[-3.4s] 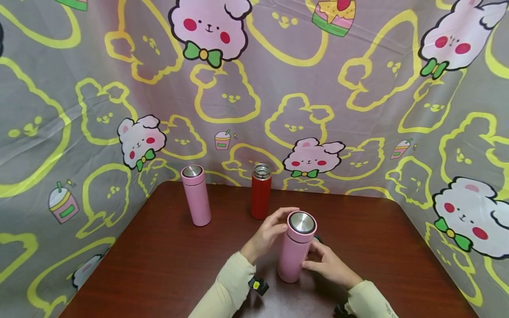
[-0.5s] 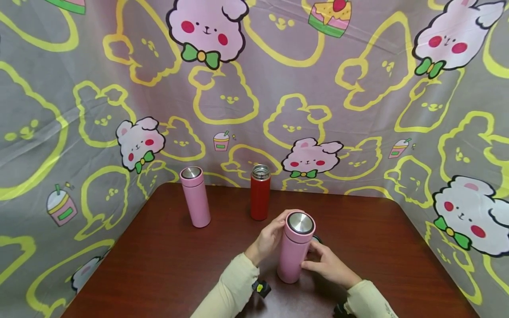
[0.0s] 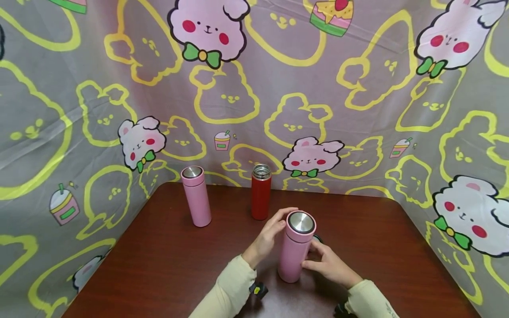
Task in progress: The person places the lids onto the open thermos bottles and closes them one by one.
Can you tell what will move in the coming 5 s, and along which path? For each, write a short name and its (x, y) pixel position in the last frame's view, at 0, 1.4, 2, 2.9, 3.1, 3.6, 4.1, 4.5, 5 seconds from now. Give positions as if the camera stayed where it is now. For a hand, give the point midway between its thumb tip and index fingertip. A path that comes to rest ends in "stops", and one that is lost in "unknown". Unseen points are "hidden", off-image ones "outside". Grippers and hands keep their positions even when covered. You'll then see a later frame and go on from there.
left hand: (292, 217) (297, 224) (296, 225) (297, 223) (297, 222) (295, 223) (297, 225) stops

